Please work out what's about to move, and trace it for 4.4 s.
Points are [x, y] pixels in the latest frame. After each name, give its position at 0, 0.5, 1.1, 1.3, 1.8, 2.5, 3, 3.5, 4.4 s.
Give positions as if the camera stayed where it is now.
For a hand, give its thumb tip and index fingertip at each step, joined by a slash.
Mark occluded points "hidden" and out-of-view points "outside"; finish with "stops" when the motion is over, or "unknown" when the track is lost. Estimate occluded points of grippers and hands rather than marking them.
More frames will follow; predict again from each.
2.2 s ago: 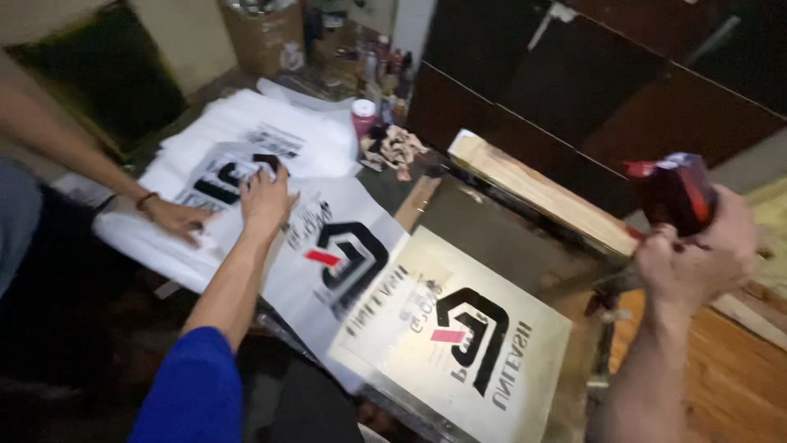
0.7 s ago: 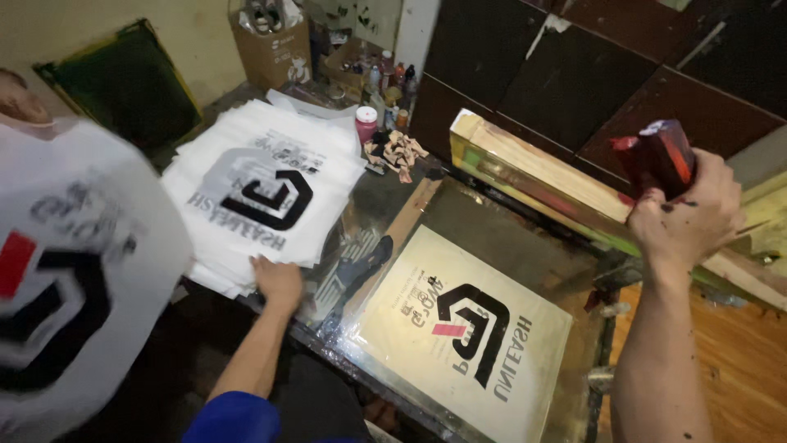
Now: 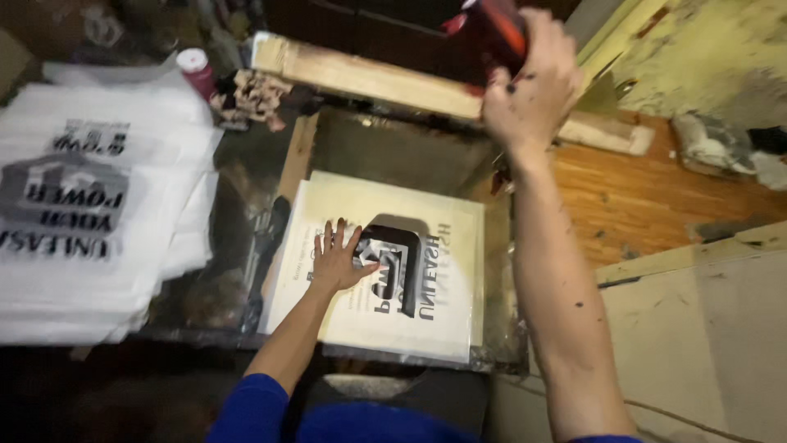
red ink-stained squeegee: [488, 33] [483, 34] [479, 33] [480, 30] [440, 191] [380, 230] [409, 268] [453, 93] [478, 11]
wooden screen printing frame: [449, 98] [442, 97] [440, 95] [440, 94] [407, 163] [387, 203] [395, 191] [423, 132] [473, 96]
translucent printed plastic bag: [375, 265] [381, 256] [380, 255] [380, 254] [382, 269] hidden hidden [380, 254] [144, 218]
left hand: [381, 271]/[361, 232] [389, 258]/[365, 222] [390, 258]/[367, 220] [389, 257]/[367, 220] [317, 247]/[297, 228] [312, 309]/[280, 310] [313, 281]/[287, 285] [304, 244]/[306, 229] [399, 333]/[397, 326]
right hand: [502, 89]/[517, 26] [494, 87]/[510, 30] [494, 92]/[508, 32] [494, 89]/[507, 32] [456, 218]/[466, 184] [396, 233]/[390, 207] [417, 291]/[420, 262] [482, 141]/[480, 85] [502, 63]/[509, 9]

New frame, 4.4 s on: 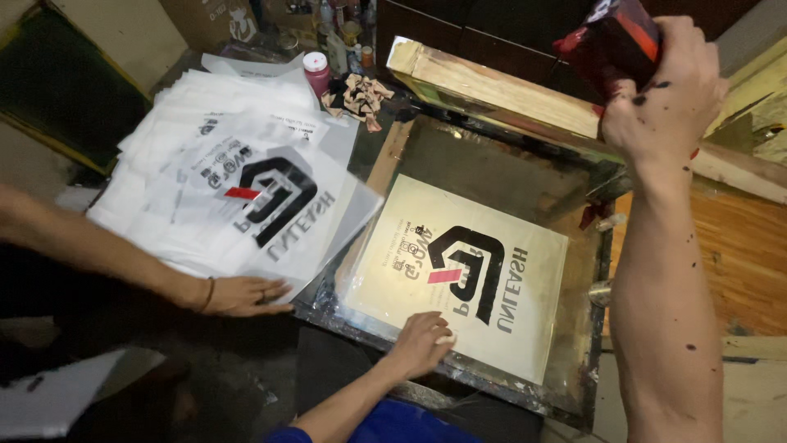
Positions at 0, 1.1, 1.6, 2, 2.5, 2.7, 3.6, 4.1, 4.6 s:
red ink-stained squeegee: [611, 47] [613, 84] [608, 83] [604, 82] [599, 80] [601, 80] [461, 225] [452, 246] [473, 291]
wooden screen printing frame: [584, 129] [565, 122] [560, 119] [556, 117] [551, 114] [553, 111] [472, 220] [472, 220] [478, 216]
translucent printed plastic bag: hidden [440, 237] [470, 272] [463, 268] [465, 268] [462, 269] hidden hidden hidden
left hand: [455, 352]/[453, 345] [451, 282]/[445, 273] [439, 339]/[428, 316] [454, 338]/[441, 303] [456, 337]/[443, 301] [456, 336]/[442, 301] [374, 307]/[348, 303] [376, 308]/[348, 300] [377, 287]/[357, 279]
right hand: [629, 101]/[649, 47] [617, 88]/[617, 86] unknown

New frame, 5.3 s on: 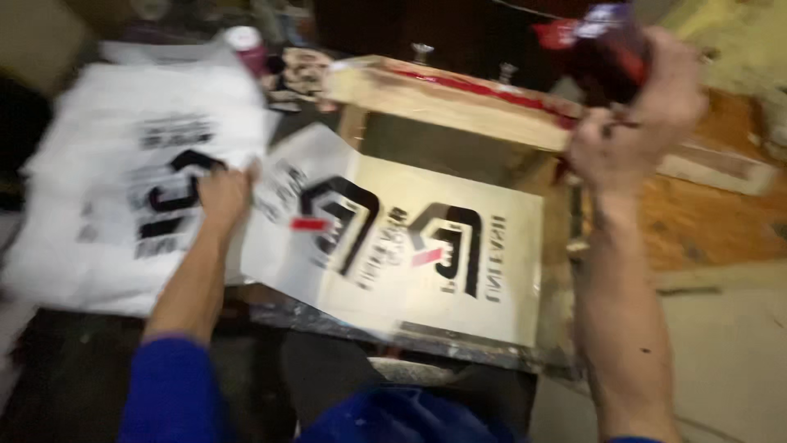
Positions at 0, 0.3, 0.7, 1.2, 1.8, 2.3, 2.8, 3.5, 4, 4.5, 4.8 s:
red ink-stained squeegee: [596, 52] [622, 43] [621, 33] [627, 21] [613, 36] [616, 35] [616, 40] [617, 44] [606, 65] [449, 235] [440, 234]
wooden screen printing frame: [529, 113] [538, 108] [540, 96] [545, 92] [544, 107] [549, 101] [540, 98] [536, 92] [534, 116] [449, 191] [449, 191]
translucent printed plastic bag: [330, 231] [195, 188] [207, 191] [145, 175] [175, 180] stops
translucent printed plastic bag: [172, 197] hidden hidden hidden [204, 202] [398, 256] [444, 249] [439, 251] [443, 253] hidden hidden
left hand: [259, 180]/[247, 177] [294, 162]/[278, 133] [275, 269]/[253, 251] [107, 262]/[113, 255] [257, 264]/[260, 262] [391, 287]/[383, 255] [457, 293]/[431, 261] [451, 297]/[426, 262] [430, 276]/[409, 253] [366, 290]/[339, 288] [362, 297]/[337, 296]
right hand: [602, 127]/[647, 43] [628, 97]/[653, 43] [629, 88]/[670, 13] [636, 68]/[661, 59] [617, 106]/[653, 34] [619, 100]/[667, 25] [626, 89]/[664, 40] [625, 86]/[664, 35] [615, 115]/[657, 69] [454, 264]/[456, 231] [450, 270]/[446, 243]

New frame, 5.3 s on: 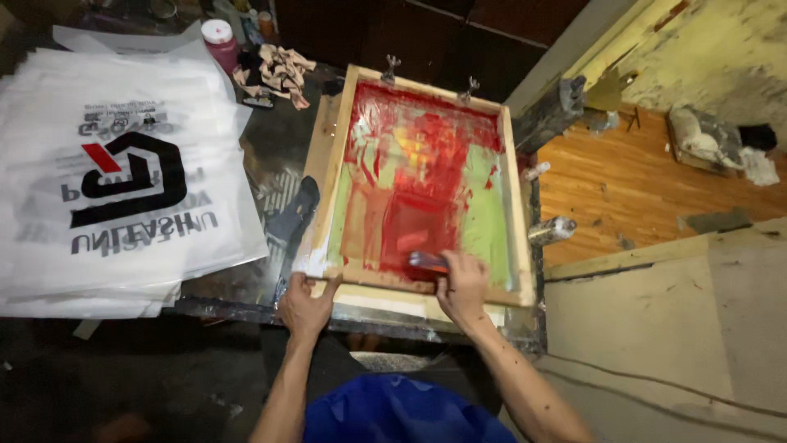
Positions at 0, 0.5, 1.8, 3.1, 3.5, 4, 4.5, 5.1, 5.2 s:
red ink-stained squeegee: [430, 262] [544, 104] [578, 15] [576, 36] [559, 34] [571, 7] [566, 27] [561, 49] [562, 49]
wooden screen printing frame: [422, 185] [474, 124] [514, 82] [511, 70] [498, 71] [503, 64] [498, 75] [489, 77] [489, 74]
translucent printed plastic bag: hidden [418, 243] [168, 209] hidden hidden hidden hidden hidden hidden
translucent printed plastic bag: hidden hidden hidden [360, 253] [375, 282] [381, 285] [359, 257] [415, 243] [414, 242]
left hand: [342, 284]/[314, 291] [352, 227]/[339, 203] [345, 275]/[345, 259] [388, 279]/[368, 238] [393, 266]/[366, 275] [379, 137]/[364, 106] [437, 322]/[422, 287] [412, 286]/[389, 253] [410, 285]/[388, 252]
right hand: [440, 284]/[440, 259] [547, 137]/[568, 108] [585, 66]/[611, 16] [572, 47]/[610, 54] [574, 51]/[600, 53] [577, 55]/[603, 10] [577, 71]/[595, 64] [574, 55]/[592, 56] [579, 57]/[591, 52]

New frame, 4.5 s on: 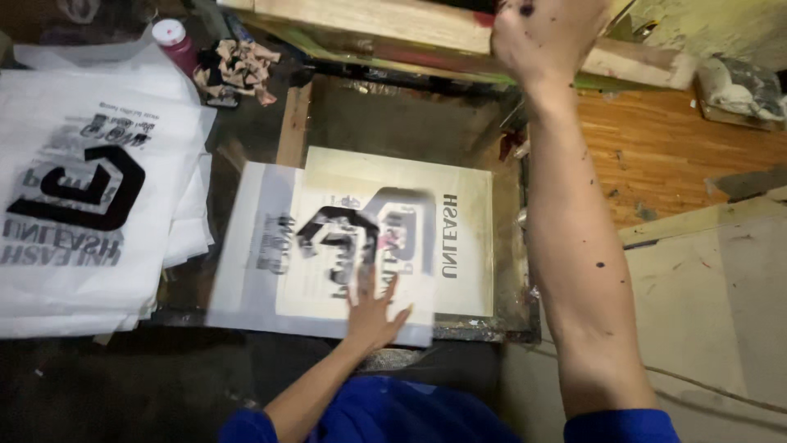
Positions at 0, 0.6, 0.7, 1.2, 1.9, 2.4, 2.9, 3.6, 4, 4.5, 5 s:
red ink-stained squeegee: outside [499, 6] [500, 6] [502, 3] [453, 160] [457, 100] [424, 225] [380, 252] [384, 192] [388, 242] [381, 241]
wooden screen printing frame: [455, 43] [443, 46] [444, 43] [448, 42] [409, 137] [411, 115] [401, 159] [393, 180] stops
translucent printed plastic bag: [330, 252] [389, 234] [388, 232] [387, 234] [391, 247] [386, 236] [377, 277] hidden hidden hidden hidden
left hand: [416, 313]/[402, 277] [390, 277]/[367, 245] [388, 277]/[365, 243] [387, 278]/[365, 244] [322, 260]/[297, 241] [342, 288]/[315, 252] [318, 274]/[296, 251] [318, 296]/[286, 296] [318, 298]/[285, 300] [315, 299]/[283, 304] [315, 292]/[283, 301]
right hand: [528, 30]/[543, 19] [516, 11]/[534, 10] [522, 13]/[532, 5] [519, 16]/[537, 8] [468, 181]/[474, 151] [479, 160]/[484, 101] [441, 238]/[436, 216] [399, 275]/[393, 248] [396, 215]/[394, 189] [395, 260]/[397, 236] [393, 261]/[390, 238]

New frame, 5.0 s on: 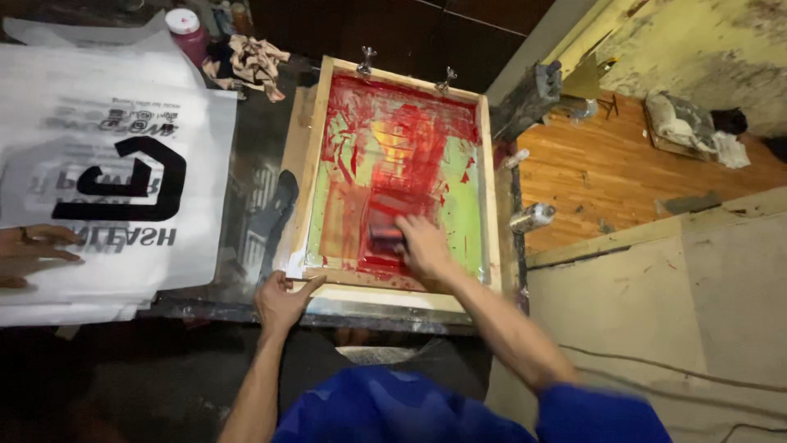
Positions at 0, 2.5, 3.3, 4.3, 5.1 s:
red ink-stained squeegee: [387, 237] outside outside [535, 9] [407, 229]
wooden screen printing frame: [397, 182] [484, 61] [484, 49] [473, 51] [394, 183]
translucent printed plastic bag: [120, 182] [114, 193] [389, 236] [392, 235] hidden
left hand: [325, 284]/[290, 293] [186, 292]/[186, 285] [421, 294]/[412, 269] [429, 294]/[421, 268] [330, 294]/[294, 288]
right hand: [398, 257]/[396, 235] [556, 28]/outside [549, 39]/[572, 19] [541, 38]/[561, 26] [411, 253]/[413, 224]

